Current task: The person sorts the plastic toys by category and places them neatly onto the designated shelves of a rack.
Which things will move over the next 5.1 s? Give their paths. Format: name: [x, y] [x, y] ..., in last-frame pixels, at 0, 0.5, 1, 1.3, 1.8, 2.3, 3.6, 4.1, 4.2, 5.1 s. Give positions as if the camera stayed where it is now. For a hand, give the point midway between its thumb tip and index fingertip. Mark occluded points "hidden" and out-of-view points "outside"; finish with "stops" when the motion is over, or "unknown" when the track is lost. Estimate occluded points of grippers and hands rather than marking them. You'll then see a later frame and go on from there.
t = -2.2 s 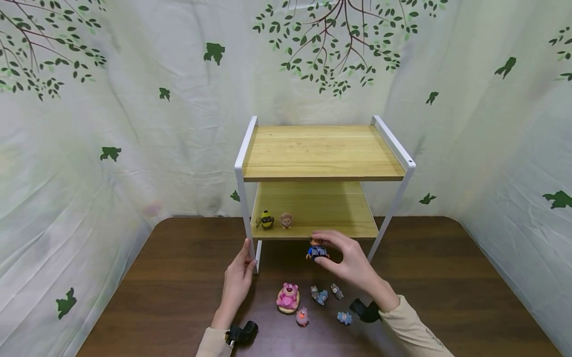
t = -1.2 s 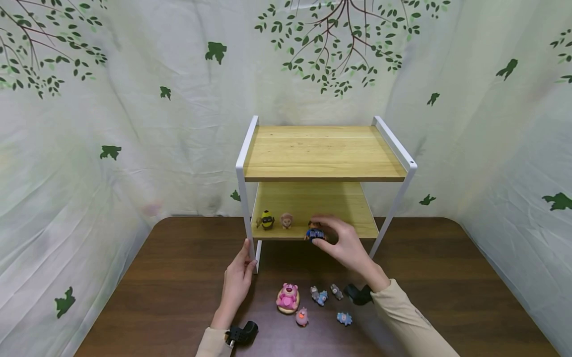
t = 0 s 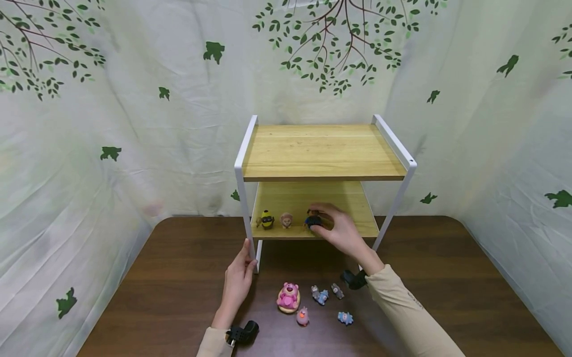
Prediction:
right hand: [302, 218] [301, 218] [303, 217] [307, 218] [315, 223] [317, 233] [301, 266] [290, 280] [288, 282] [278, 292]

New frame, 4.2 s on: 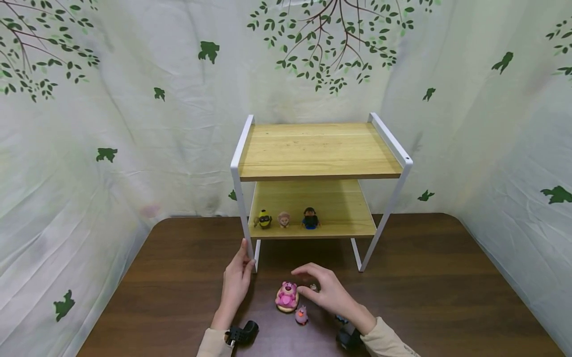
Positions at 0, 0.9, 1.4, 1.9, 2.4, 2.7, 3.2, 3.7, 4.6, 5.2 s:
pink bear toy on yellow base: [287, 297] [287, 297] [286, 298] [286, 300] [286, 299] [286, 299] [288, 294] [300, 285] [320, 267] [328, 258]
right hand: [286, 281] [276, 291] [273, 297] [271, 301] [270, 300] [270, 299] [273, 294] [285, 284] [306, 266] [314, 257]

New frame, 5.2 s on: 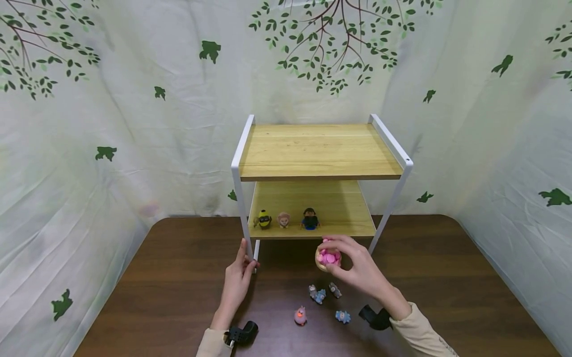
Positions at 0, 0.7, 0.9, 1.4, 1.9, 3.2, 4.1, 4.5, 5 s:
pink bear toy on yellow base: [328, 258] [335, 248] [337, 243] [340, 235] [343, 229] [343, 218] stops
right hand: [314, 257] [321, 246] [322, 241] [326, 232] [329, 224] [329, 212] [330, 210] [334, 213] [336, 220]

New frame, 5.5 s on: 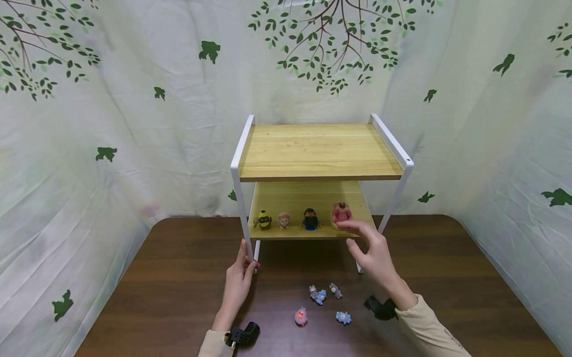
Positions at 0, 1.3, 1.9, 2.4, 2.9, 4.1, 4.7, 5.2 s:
right hand: [334, 231] [318, 266] [317, 276] [320, 282] stops

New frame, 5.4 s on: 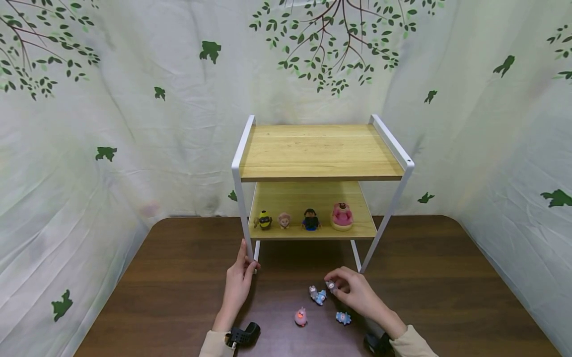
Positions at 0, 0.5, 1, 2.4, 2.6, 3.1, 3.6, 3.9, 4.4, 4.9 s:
small gray and white figurine: [331, 286] [328, 280] [325, 276] [317, 259] [316, 255] [311, 246] [307, 233] [304, 233] [304, 227] [299, 213]
right hand: [321, 285] [317, 280] [314, 275] [305, 258] [304, 255] [299, 245] [297, 234] [294, 235] [292, 227] [287, 215]

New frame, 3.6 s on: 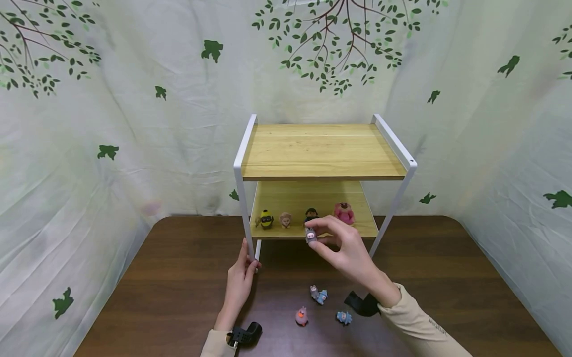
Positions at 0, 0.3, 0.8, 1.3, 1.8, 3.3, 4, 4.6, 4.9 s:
small gray and white figurine: [310, 235] [307, 235] [307, 228] [302, 215] [296, 203] [281, 168] [270, 155] [264, 151] [263, 152]
right hand: [300, 236] [297, 236] [295, 229] [290, 217] [285, 205] [270, 170] [259, 155] [253, 152] [252, 152]

